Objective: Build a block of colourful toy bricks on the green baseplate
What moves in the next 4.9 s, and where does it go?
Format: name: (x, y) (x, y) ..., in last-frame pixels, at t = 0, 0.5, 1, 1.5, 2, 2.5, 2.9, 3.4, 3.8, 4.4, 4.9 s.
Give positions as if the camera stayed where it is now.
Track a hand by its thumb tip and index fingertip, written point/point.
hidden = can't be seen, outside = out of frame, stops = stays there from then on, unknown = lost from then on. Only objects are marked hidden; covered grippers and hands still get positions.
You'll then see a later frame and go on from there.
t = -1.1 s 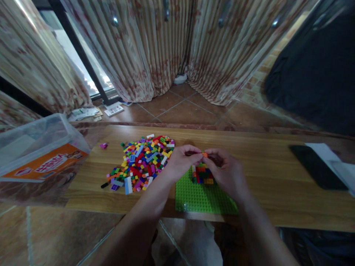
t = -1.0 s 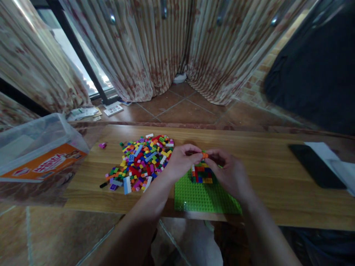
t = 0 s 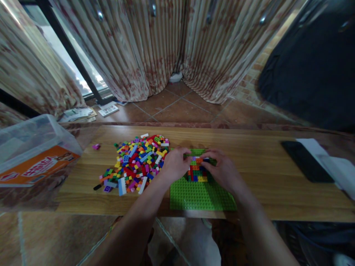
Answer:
left hand: (190, 157)/(192, 155) (191, 158)/(193, 156) (193, 158)/(194, 158) (194, 158)/(192, 161) (194, 159)/(192, 161) (194, 159)/(192, 161) (196, 158)/(192, 160) stops
right hand: (201, 161)/(199, 160) (202, 162)/(199, 160) (202, 163)/(199, 161) (203, 162)/(199, 163) (202, 162)/(199, 162) (201, 162)/(199, 162) (203, 161)/(200, 163) (207, 156)/(207, 157) (204, 158)/(205, 158) stops

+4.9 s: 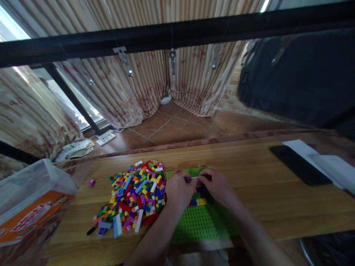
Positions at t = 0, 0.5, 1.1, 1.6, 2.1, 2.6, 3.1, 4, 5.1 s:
left hand: (194, 179)/(191, 180) (194, 180)/(192, 181) (194, 182)/(193, 182) (194, 181)/(192, 181) (176, 169)/(178, 170) (151, 182)/(154, 183) (156, 188)/(154, 195) (195, 180)/(198, 187) (190, 182)/(194, 183)
right hand: (200, 175)/(198, 178) (200, 176)/(197, 179) (200, 175)/(198, 179) (198, 176)/(198, 179) (200, 173)/(201, 176) (186, 177)/(185, 179) (193, 172)/(192, 175) (199, 181)/(195, 182) (201, 184)/(199, 185)

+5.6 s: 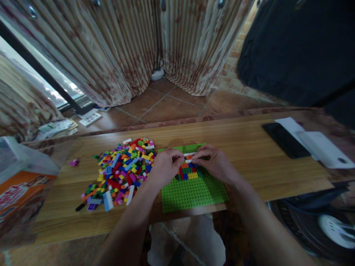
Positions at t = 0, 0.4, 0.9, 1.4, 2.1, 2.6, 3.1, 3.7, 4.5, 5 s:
left hand: (181, 159)/(185, 159) (182, 158)/(185, 160) (184, 159)/(185, 160) (184, 159)/(185, 160) (183, 158)/(186, 161) (183, 158)/(186, 161) (173, 151)/(178, 152) (178, 157)/(180, 158) stops
right hand: (192, 161)/(191, 162) (193, 159)/(193, 158) (195, 159)/(194, 159) (195, 159)/(193, 159) (195, 156)/(192, 158) (195, 156)/(192, 157) (197, 152)/(193, 154) (195, 153)/(192, 154) (193, 152)/(191, 156) (190, 153)/(190, 156)

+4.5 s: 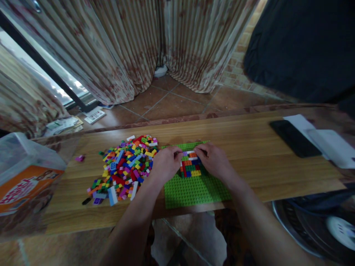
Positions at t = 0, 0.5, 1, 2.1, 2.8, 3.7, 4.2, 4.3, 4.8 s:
left hand: (181, 154)/(184, 155) (181, 153)/(184, 155) (181, 153)/(183, 155) (188, 156)/(182, 158) stops

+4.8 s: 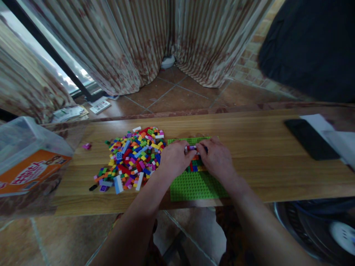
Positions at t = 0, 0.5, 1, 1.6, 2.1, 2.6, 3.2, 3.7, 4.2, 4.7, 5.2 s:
left hand: (194, 151)/(188, 153) (194, 151)/(188, 153) (194, 151)/(188, 153) (194, 151)/(188, 153) (194, 151)/(188, 153) (194, 150)/(188, 153) (194, 151)/(188, 153) (185, 145)/(184, 142) (149, 147)/(156, 144) (151, 145)/(156, 146) (153, 142)/(158, 145)
right hand: (198, 144)/(199, 149) (198, 144)/(199, 149) (198, 145)/(199, 149) (198, 145)/(200, 149) (198, 144)/(200, 148) (198, 145)/(200, 149) (198, 144)/(199, 149) (197, 145)/(197, 149) (197, 145)/(197, 149) (202, 144)/(199, 149) (206, 143)/(203, 147)

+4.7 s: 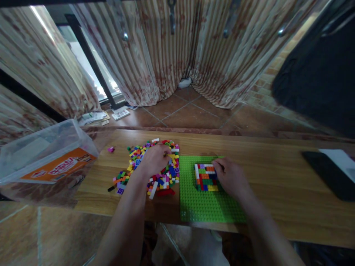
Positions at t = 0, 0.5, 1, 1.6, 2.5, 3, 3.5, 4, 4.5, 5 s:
left hand: (168, 157)/(171, 158) (170, 154)/(174, 158) (171, 156)/(175, 155) (175, 155)/(177, 160) (178, 159)/(182, 160) (205, 169)/(208, 168) (206, 170)/(208, 168) (204, 168)/(207, 167) (203, 165)/(207, 166) (202, 166)/(207, 167)
right hand: (215, 163)/(212, 167) (220, 163)/(216, 165) (217, 163)/(214, 165) (216, 163)/(213, 166) (218, 162)/(215, 166) (217, 162)/(213, 165) (217, 162)/(213, 166) (217, 162)/(213, 166) (210, 168)/(208, 160) (209, 168)/(206, 161)

